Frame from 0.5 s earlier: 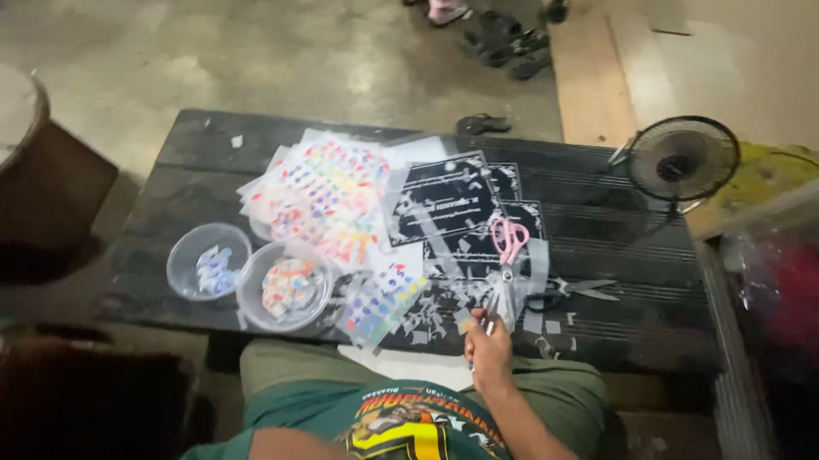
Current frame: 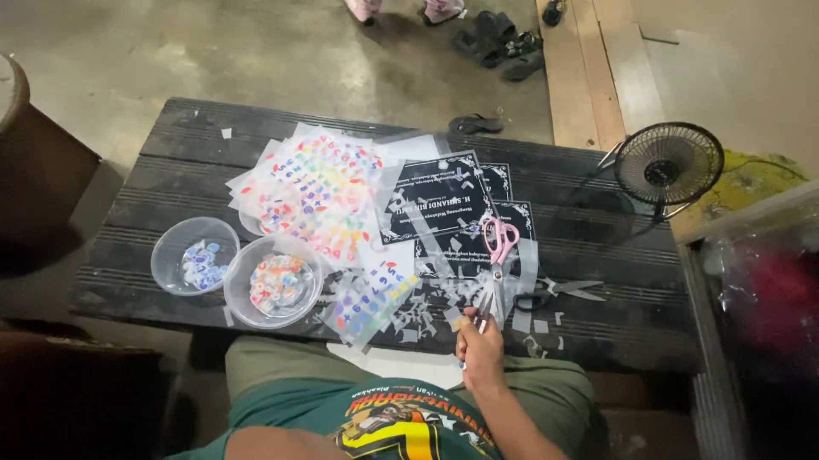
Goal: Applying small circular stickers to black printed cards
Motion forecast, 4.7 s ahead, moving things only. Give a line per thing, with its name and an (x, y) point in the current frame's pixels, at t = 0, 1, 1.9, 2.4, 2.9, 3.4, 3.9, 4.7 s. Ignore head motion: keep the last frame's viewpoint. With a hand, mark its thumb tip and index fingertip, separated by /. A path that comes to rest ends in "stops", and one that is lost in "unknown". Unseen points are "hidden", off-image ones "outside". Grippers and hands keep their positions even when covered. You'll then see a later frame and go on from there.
small dark thread snips: (481, 322) (472, 340) (450, 338) stops
right hand: (464, 320)/(467, 315) (482, 317)/(465, 312) (455, 336)/(444, 356) stops

